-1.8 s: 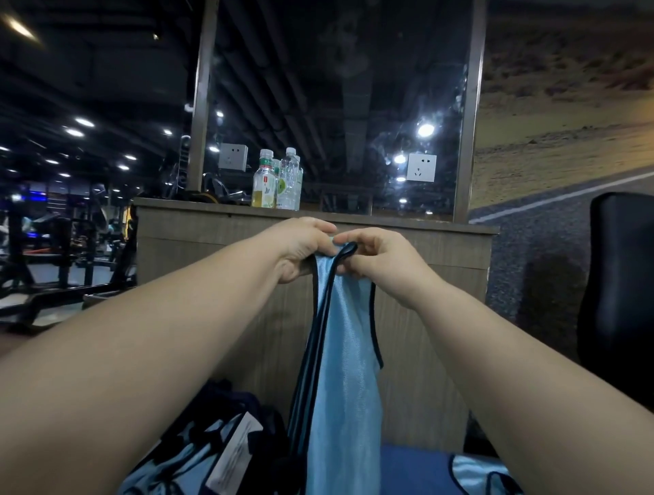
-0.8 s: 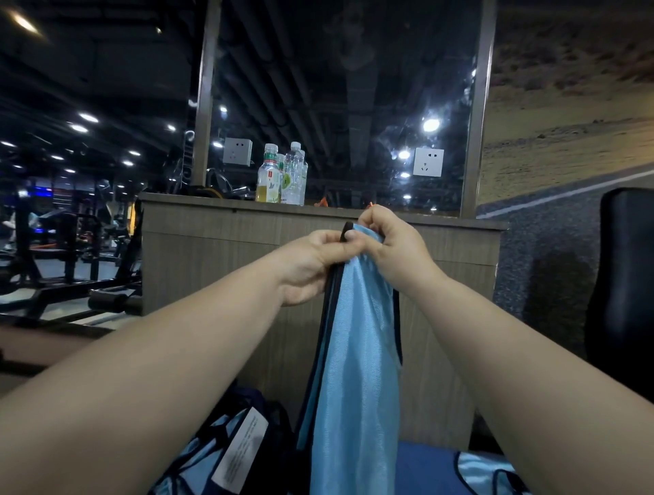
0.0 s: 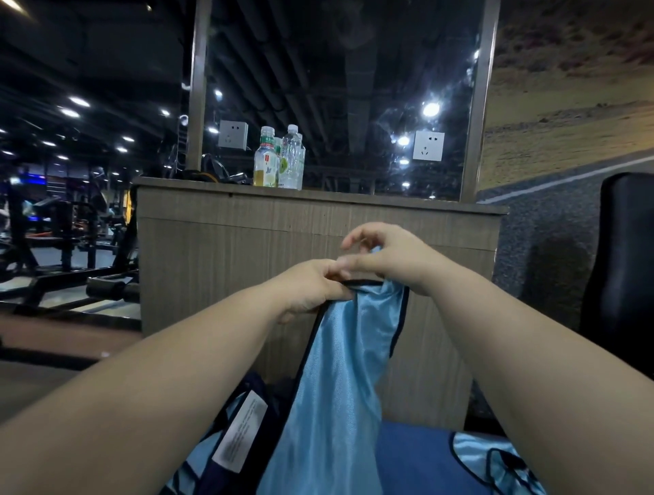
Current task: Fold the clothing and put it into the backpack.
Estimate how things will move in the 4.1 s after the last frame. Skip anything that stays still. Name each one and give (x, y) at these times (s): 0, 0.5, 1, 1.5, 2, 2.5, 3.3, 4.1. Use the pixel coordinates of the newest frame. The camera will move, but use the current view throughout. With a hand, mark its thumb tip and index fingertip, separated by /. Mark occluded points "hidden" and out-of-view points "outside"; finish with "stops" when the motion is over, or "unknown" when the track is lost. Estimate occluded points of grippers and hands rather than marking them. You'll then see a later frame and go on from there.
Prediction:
light blue satin vest with black trim: (332, 398) (332, 417) (317, 425) (326, 434) (322, 422) (339, 419) (358, 413) (345, 392)
left hand: (353, 297)/(356, 288) (337, 343)/(349, 325) (336, 336)/(338, 331) (356, 348)/(358, 329) (343, 346)/(337, 313) (340, 353)/(350, 357) (372, 359)/(362, 359) (319, 380)/(316, 365)
right hand: (335, 264)/(342, 249) (369, 282)/(348, 288) (351, 310)/(349, 287) (363, 320)/(341, 309) (378, 321)/(366, 308) (386, 311)/(372, 301) (386, 288)/(376, 281) (432, 291)/(428, 291)

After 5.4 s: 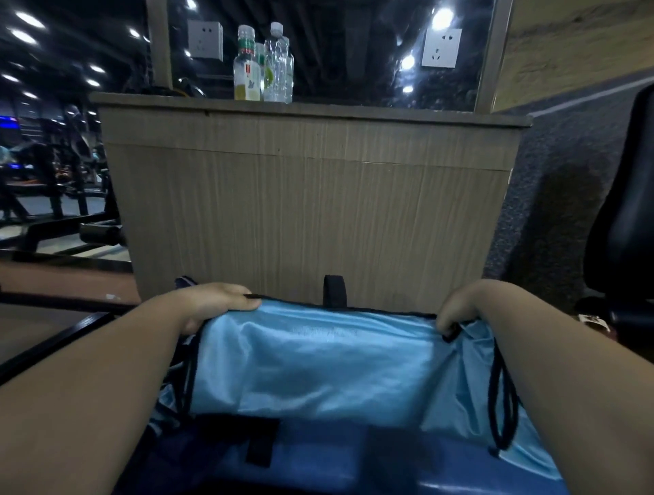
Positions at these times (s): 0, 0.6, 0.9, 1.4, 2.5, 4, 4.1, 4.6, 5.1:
light blue satin vest with black trim: (332, 362) (339, 401) (310, 390) (317, 393) (359, 408) (324, 401) (318, 399) (319, 400) (314, 406)
left hand: (268, 304)/(262, 309) (319, 355)/(327, 345) (369, 398)/(366, 374) (385, 437)/(385, 391) (465, 438)/(455, 395) (371, 380)/(367, 365) (364, 376)/(364, 360) (382, 389)/(389, 389) (386, 410)/(389, 392)
right hand: (452, 334)/(456, 334) (422, 351)/(446, 348) (432, 389)/(452, 381) (462, 383)/(465, 374) (508, 377)/(518, 369) (430, 383)/(422, 368) (431, 388)/(427, 379) (414, 407)/(411, 371) (430, 381)/(426, 375)

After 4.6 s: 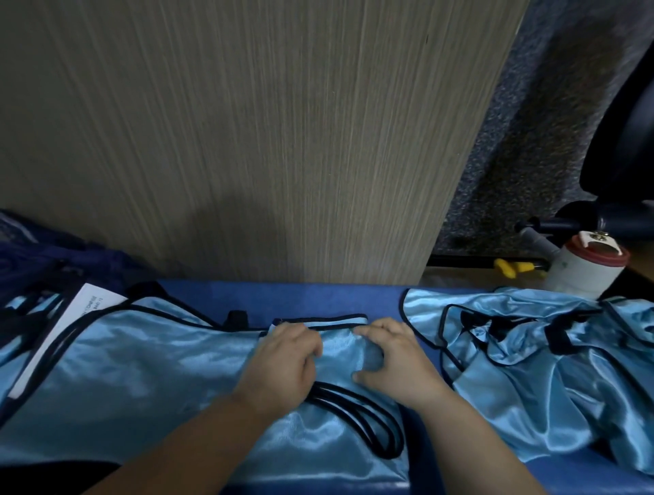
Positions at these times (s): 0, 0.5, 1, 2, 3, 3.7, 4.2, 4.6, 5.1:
light blue satin vest with black trim: (209, 383) (211, 383) (210, 383) (209, 385) (208, 387) (301, 387) (359, 395) (309, 393) (299, 388)
left hand: (305, 356)/(315, 354) (314, 376)/(322, 349) (316, 379)/(326, 347) (320, 372)/(334, 332) (327, 368)/(329, 330) (355, 347)/(355, 315) (352, 342)/(356, 326) (297, 307)/(312, 331) (246, 342)/(251, 329)
right hand: (349, 371)/(350, 323) (375, 333)/(371, 323) (372, 314)/(363, 319) (366, 333)/(366, 329) (346, 355)/(360, 358) unknown

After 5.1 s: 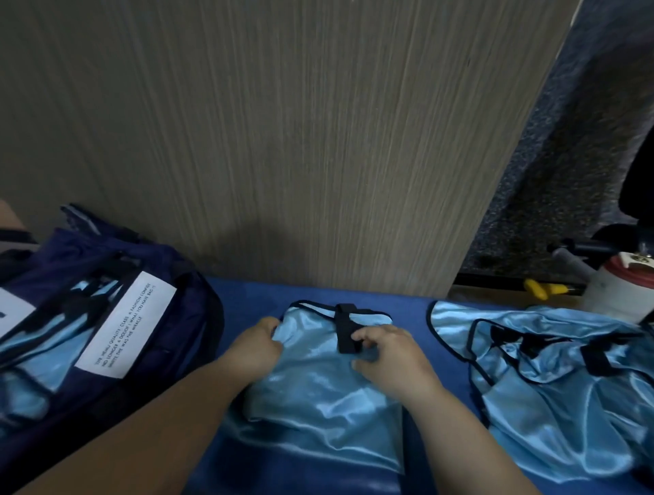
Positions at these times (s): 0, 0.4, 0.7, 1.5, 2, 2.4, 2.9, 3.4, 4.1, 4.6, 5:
light blue satin vest with black trim: (327, 388) (324, 388) (321, 392) (323, 371) (330, 368) (337, 373) (343, 365) (341, 356) (346, 374) (347, 369) (321, 372)
left hand: (278, 339)/(282, 327) (290, 355)/(275, 319) (276, 364)/(285, 355) (282, 391)/(289, 378) (284, 355)/(285, 368) (300, 346)/(300, 347) (308, 401)/(319, 364) (287, 365)/(290, 363) (321, 349)/(316, 341) (329, 365)/(330, 363) (309, 344)/(306, 353)
right hand: (352, 359)/(350, 330) (351, 384)/(349, 343) (379, 397)/(372, 398) (392, 464)/(363, 410) (382, 363)/(378, 372) (395, 361)/(412, 383) (396, 371)/(406, 363) (395, 381)/(385, 372) (388, 349)/(402, 349) (372, 403)/(378, 358) (367, 351)/(365, 343)

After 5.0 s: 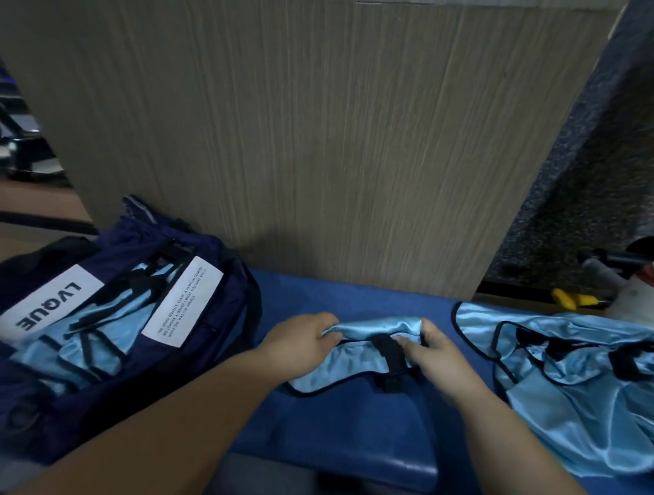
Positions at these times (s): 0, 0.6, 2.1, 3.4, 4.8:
light blue satin vest with black trim: (353, 352) (240, 314) (119, 287) (147, 267) (147, 267)
light blue satin vest with black trim: (577, 388) (577, 388) (577, 388) (577, 388) (440, 369)
left hand: (340, 329)/(336, 338) (230, 315)/(222, 275) (117, 295)/(134, 276) (406, 341)/(403, 346) (353, 293)/(320, 267)
right hand: (393, 340)/(391, 332) (269, 273)/(272, 277) (114, 274)/(140, 292) (449, 342)/(450, 326) (479, 379)/(472, 337)

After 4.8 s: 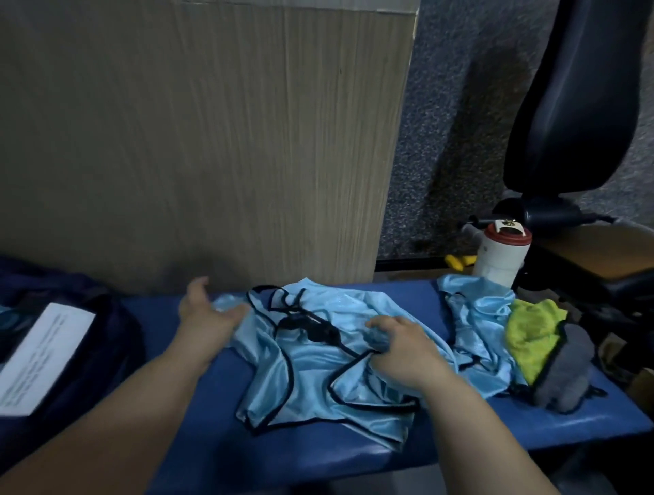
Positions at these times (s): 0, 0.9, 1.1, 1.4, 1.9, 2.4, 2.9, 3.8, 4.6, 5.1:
light blue satin vest with black trim: (332, 357) (324, 345) (328, 345) (327, 344) (315, 362) (317, 364) (341, 357) (307, 365) (269, 323) (290, 365)
left hand: (246, 302)/(210, 282) (229, 323)/(222, 340) (272, 341)/(261, 319) (259, 342)/(260, 344) (287, 381)/(272, 391) (291, 424)/(291, 390) (267, 375)/(280, 366) (323, 303)/(317, 294) (187, 217)/(197, 224) (312, 284)/(326, 280)
right hand: (372, 355)/(365, 318) (412, 314)/(405, 308) (419, 311)/(411, 301) (458, 297)/(448, 291) (401, 315)/(412, 318) (377, 362)/(389, 368) (468, 288)/(463, 285) (347, 312)/(344, 291) (354, 306)/(358, 295) (335, 287)/(332, 280)

